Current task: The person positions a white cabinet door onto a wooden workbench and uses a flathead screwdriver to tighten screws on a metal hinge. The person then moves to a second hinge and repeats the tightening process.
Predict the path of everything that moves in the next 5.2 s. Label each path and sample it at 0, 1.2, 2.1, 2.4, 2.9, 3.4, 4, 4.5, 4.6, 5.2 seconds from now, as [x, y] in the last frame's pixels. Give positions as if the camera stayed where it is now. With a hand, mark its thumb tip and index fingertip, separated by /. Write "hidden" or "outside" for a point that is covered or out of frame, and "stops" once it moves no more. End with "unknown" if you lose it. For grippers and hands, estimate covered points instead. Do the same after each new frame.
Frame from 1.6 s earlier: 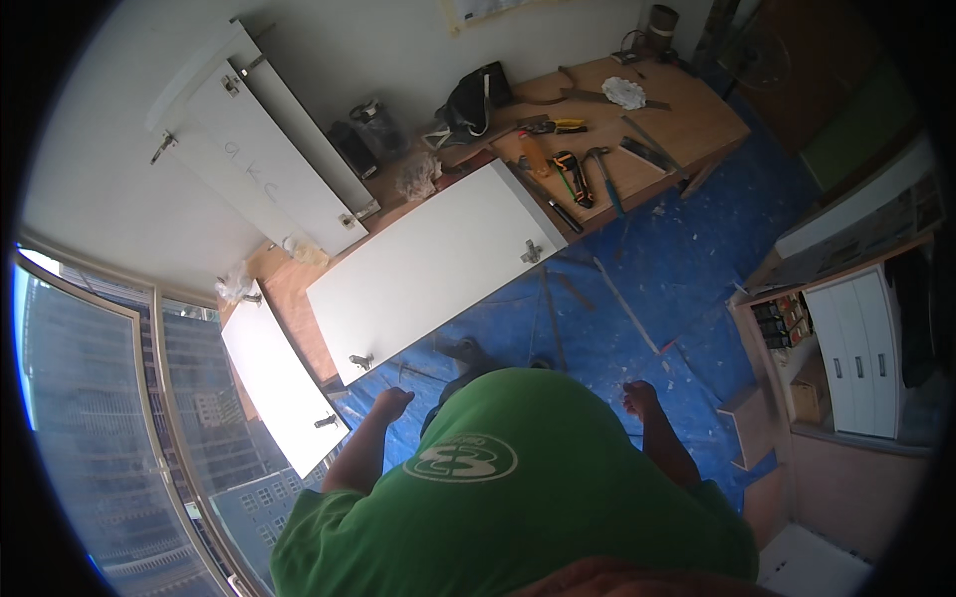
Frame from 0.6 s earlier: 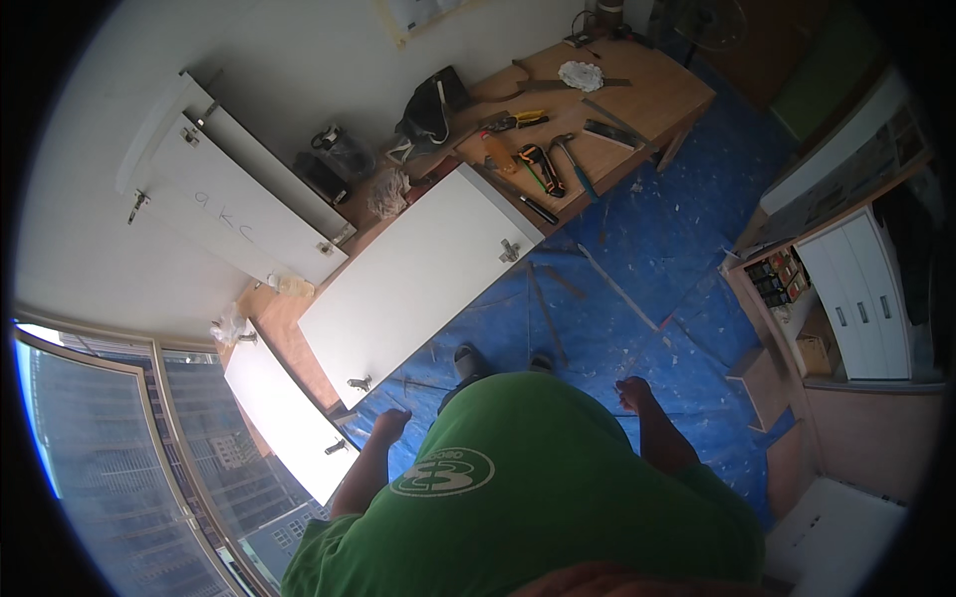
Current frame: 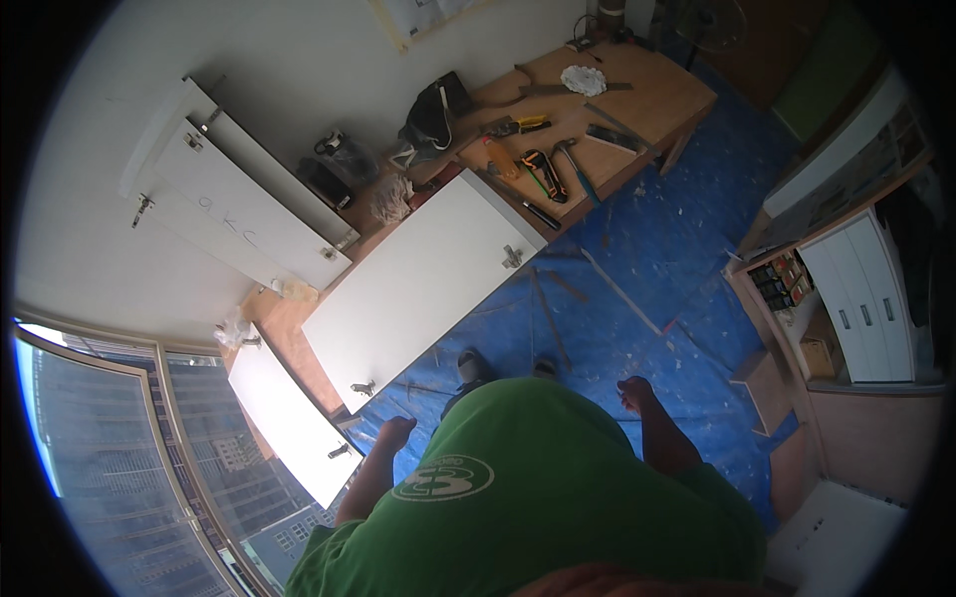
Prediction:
left hand: [416, 424]/[409, 426] [431, 294]/[428, 281] [469, 224]/[452, 204] unknown
right hand: [615, 383]/[619, 389] [577, 375]/[588, 383] [528, 277]/[525, 290] [519, 280]/[518, 290] [533, 266]/[532, 281] [583, 198]/[587, 204] [598, 197]/[605, 190] [596, 186]/[605, 183] stops

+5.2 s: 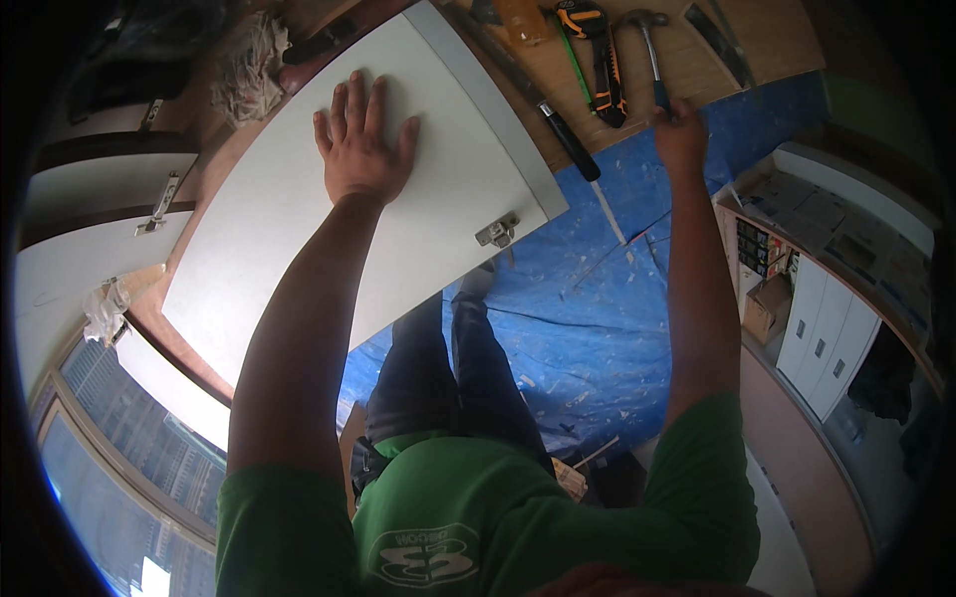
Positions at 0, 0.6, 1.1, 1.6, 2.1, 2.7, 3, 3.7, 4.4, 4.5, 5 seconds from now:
metal file with black handle: [538, 99] [554, 95] [595, 190] [592, 205] [562, 240] [546, 244] [545, 244] [556, 257] [555, 261] [556, 262] [560, 274]
right hand: [657, 105]/[665, 106] [545, 107]/[567, 98] [556, 217]/[564, 236] [561, 220]/[561, 233] [554, 250]/[550, 255] [539, 259]/[541, 269] [536, 260]/[539, 270] [540, 269]/[539, 280] [557, 268]/[536, 284] [558, 270]/[536, 285] [556, 281]/[532, 268]

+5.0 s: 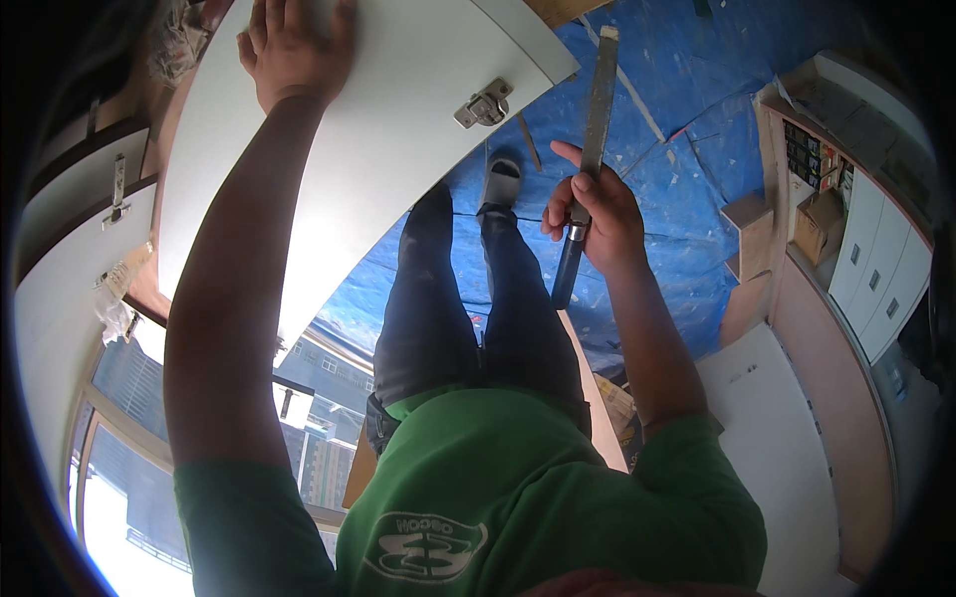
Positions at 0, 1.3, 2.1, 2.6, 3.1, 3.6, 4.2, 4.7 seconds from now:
metal file with black handle: [590, 164] [537, 185] [545, 159] [551, 185] [570, 160] [566, 117] [603, 159] [603, 149]
left hand: [344, 2]/outside outside outside stops
right hand: [581, 168]/[549, 156] [536, 198]/[538, 155] [542, 168]/[546, 124] [551, 188]/[557, 148] [560, 167]/[568, 126] [559, 128]/[560, 84] [605, 156]/[598, 117] [608, 143]/[591, 105]

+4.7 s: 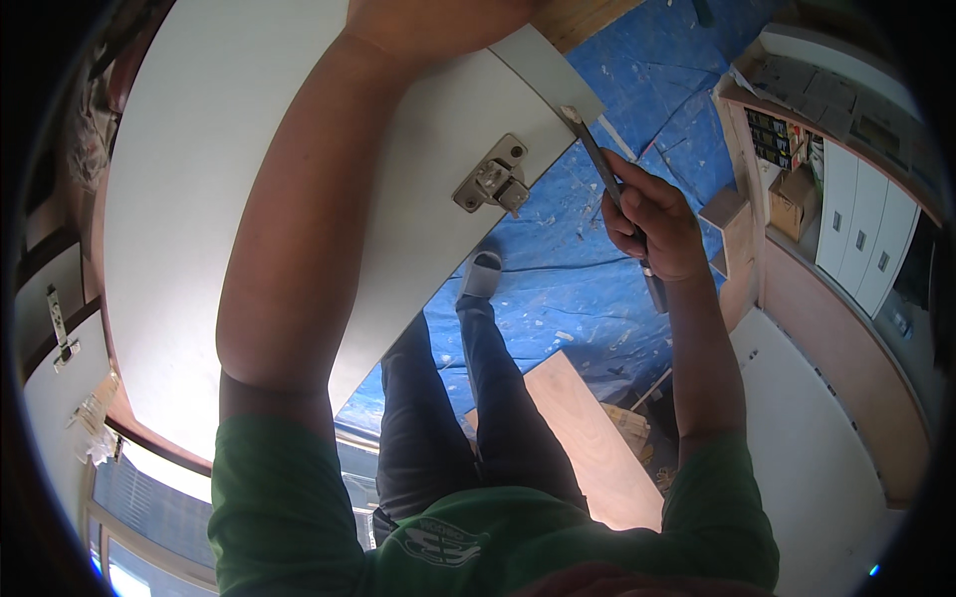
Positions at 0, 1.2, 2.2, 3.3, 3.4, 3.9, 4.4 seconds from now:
metal file with black handle: [621, 203] [609, 212] [626, 200] [617, 197] [620, 196] [591, 206] [596, 186]
right hand: [629, 196]/[598, 149] [601, 223]/[592, 181] [628, 181]/[591, 164] [590, 212]/[573, 160] [604, 201]/[583, 156] [578, 183]/[574, 186] [583, 153]/[574, 180]

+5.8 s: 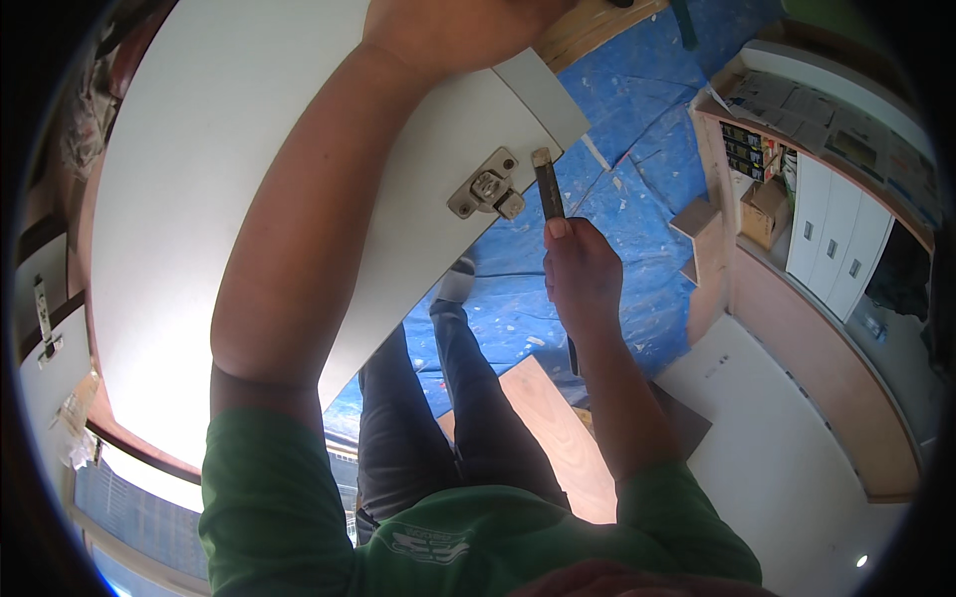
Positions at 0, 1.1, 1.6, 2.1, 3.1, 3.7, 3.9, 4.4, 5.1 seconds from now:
metal file with black handle: [559, 251] [564, 227] [564, 242] [568, 201] [612, 202] [584, 234] [592, 236] [549, 258] [552, 255]
right hand: [550, 217]/[546, 244] [557, 193]/[546, 225] [555, 203]/[551, 233] [559, 170]/[550, 200] [631, 154]/[599, 183] [564, 201]/[561, 211] [586, 212]/[564, 220] [539, 236]/[533, 252] [544, 222]/[540, 243]

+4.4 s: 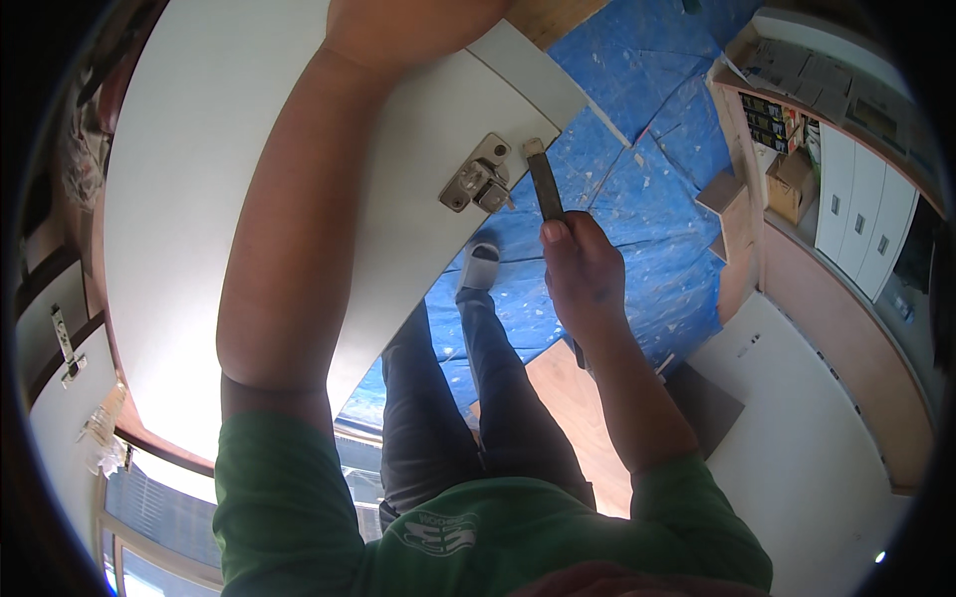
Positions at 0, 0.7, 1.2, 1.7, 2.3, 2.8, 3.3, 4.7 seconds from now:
metal file with black handle: [559, 245] [561, 242] [577, 205] [565, 225] [571, 207] [558, 224] [564, 202] [575, 166]
right hand: [545, 223]/[542, 239] [549, 207]/[547, 230] [563, 173]/[556, 199] [551, 197]/[549, 225] [555, 172]/[550, 200] [545, 201]/[539, 222] [550, 170]/[544, 198] [549, 121]/[538, 146]

